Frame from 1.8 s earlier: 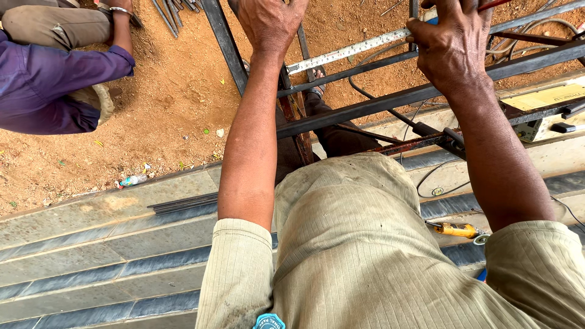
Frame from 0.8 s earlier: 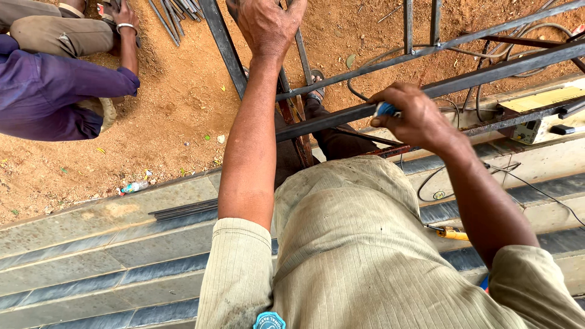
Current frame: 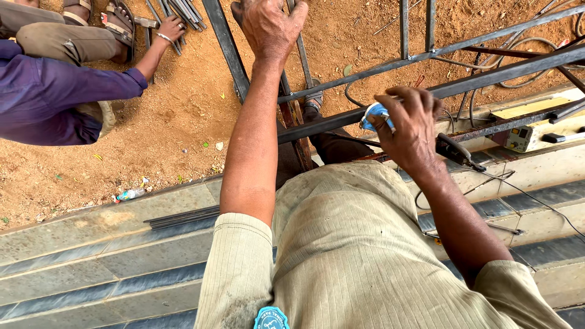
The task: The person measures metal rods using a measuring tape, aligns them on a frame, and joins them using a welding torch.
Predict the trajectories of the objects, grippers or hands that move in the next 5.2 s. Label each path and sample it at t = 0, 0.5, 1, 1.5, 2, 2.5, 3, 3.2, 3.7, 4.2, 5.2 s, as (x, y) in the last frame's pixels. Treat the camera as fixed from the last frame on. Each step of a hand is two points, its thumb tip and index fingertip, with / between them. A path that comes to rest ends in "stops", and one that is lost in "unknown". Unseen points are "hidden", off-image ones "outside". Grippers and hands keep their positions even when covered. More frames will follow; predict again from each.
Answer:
black welding torch: (454, 151) (454, 151) (460, 162) (330, 132) (319, 123) (322, 122) (325, 121) (325, 121) (327, 120) (328, 121) (333, 122)
left hand: outside/(285, 8) (302, 0)/(290, 4) (301, 2)/outside (300, 5)/outside (301, 6)/outside (301, 5)/outside (303, 4)/outside (303, 6)/outside (304, 6)/outside (302, 6)/outside (301, 5)/outside
right hand: (369, 119)/(377, 101) (434, 153)/(429, 158) (437, 148)/(464, 147) (325, 151)/(352, 109) (313, 144)/(344, 101) (313, 144)/(342, 102) (314, 143)/(344, 101) (314, 144)/(344, 101) (314, 143)/(341, 100) (313, 144)/(341, 101) (313, 143)/(336, 105)

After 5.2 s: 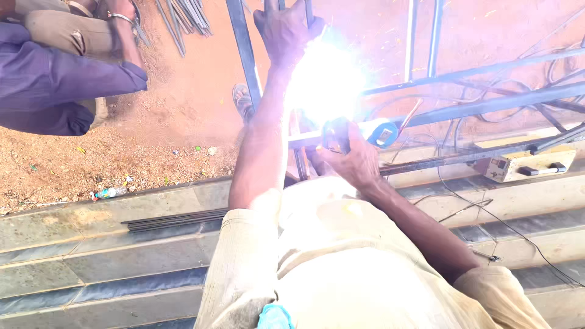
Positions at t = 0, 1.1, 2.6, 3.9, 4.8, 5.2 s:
blue tape measure: (383, 134) (383, 134) (383, 134) (355, 182) (419, 220) (395, 221)
black welding torch: (336, 135) (507, 158) (491, 174) stops
left hand: (320, 22)/(305, 7) (314, 14)/(297, 7) (262, 89)/(258, 68) (331, 167)/(331, 165) (465, 101)/(454, 92) (510, 91)/(504, 77)
right hand: (320, 152)/(345, 119) (472, 152)/(520, 161) (409, 160)/(423, 158) (336, 184)/(343, 158) (409, 207)/(414, 205) (393, 205)/(390, 207)

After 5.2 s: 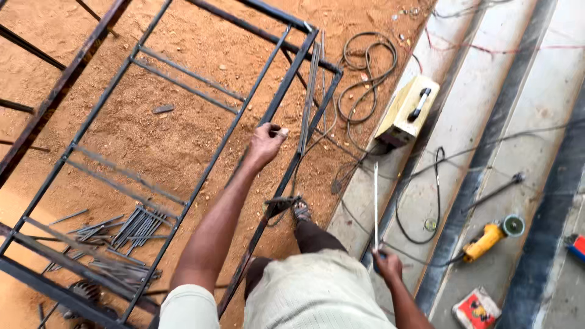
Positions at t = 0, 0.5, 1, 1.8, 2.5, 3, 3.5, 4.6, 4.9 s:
blue tape measure: (379, 260) hidden hidden (441, 190) (275, 168) (249, 128) (262, 128) (302, 192) (305, 193)
square metal rod: (308, 96) (308, 96) (304, 101) (116, 312) (96, 253) (81, 244) (106, 246) (153, 249) (164, 249)
left hand: (284, 133)/(277, 129) (287, 119)/(288, 116) (307, 118)/(307, 121) (181, 235)/(182, 233) (171, 211)/(171, 213) (175, 213)/(173, 213) (176, 210)/(173, 209) unknown
right hand: (369, 246)/(377, 246) (397, 226)/(404, 231) unknown

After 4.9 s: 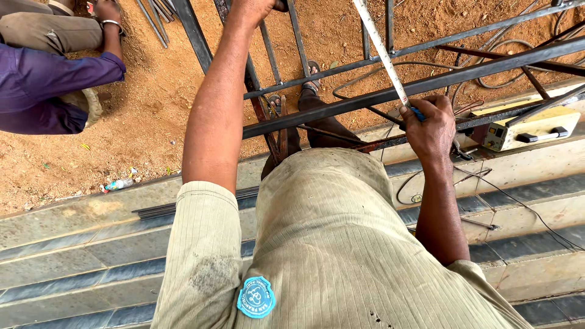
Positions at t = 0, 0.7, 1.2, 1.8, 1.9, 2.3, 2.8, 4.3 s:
blue tape measure: (416, 113) (412, 113) (411, 112) (413, 111) (413, 112) (413, 112) (417, 107) (427, 76)
square metal rod: (299, 38) (299, 33) (297, 11) (298, 7) (298, 8) (302, 23) (302, 23) outside
right hand: (403, 110)/(412, 102) (398, 110)/(407, 101) (398, 110)/(407, 102) (398, 110)/(407, 102) (398, 110)/(407, 102) (399, 110)/(407, 102) (403, 105)/(412, 97) (410, 74)/(422, 64)

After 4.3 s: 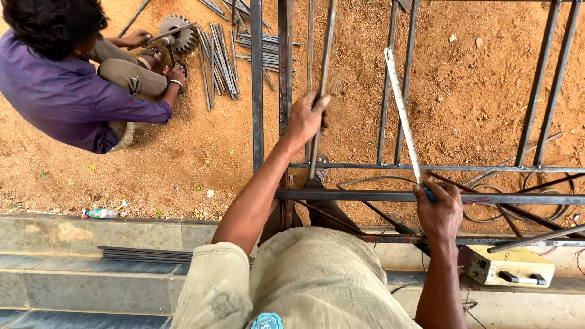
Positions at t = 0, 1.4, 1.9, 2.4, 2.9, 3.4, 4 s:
blue tape measure: (429, 194) (410, 246) (414, 247) (436, 276) (528, 269) (499, 250) (405, 246)
square metal rod: (323, 87) (245, 145) (205, 169) (211, 186) stops
square metal rod: (537, 239) (537, 239) (537, 239) (537, 239) (537, 239) (542, 240) (416, 189)
left hand: (324, 102)/(326, 102) (244, 191)/(245, 189) (196, 203)/(188, 193) (228, 216)/(224, 207) (222, 202)/(217, 197) (239, 192)/(234, 181) (398, 183)/(400, 177)
right hand: (416, 189)/(425, 183) (398, 241)/(409, 232) (398, 244)/(409, 239) (423, 263)/(435, 255) (549, 252)/(542, 254) (511, 240)/(512, 247) (401, 219)/(403, 209)

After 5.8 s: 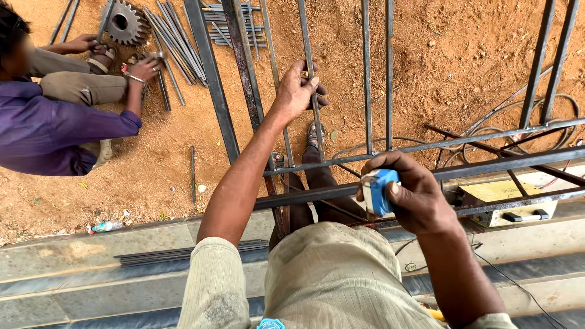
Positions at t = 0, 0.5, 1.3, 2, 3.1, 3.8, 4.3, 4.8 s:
blue tape measure: (381, 192) (422, 209) (434, 33) outside outside outside outside outside
square metal rod: (312, 80) (311, 76) (310, 66) stops
left hand: (316, 78)/(316, 66) (317, 83)/(316, 73) (315, 86)/(317, 85) stops
right hand: (392, 188)/(375, 167) (453, 219)/(412, 231) (422, 48)/(420, 39) outside outside outside outside (419, 1)/outside

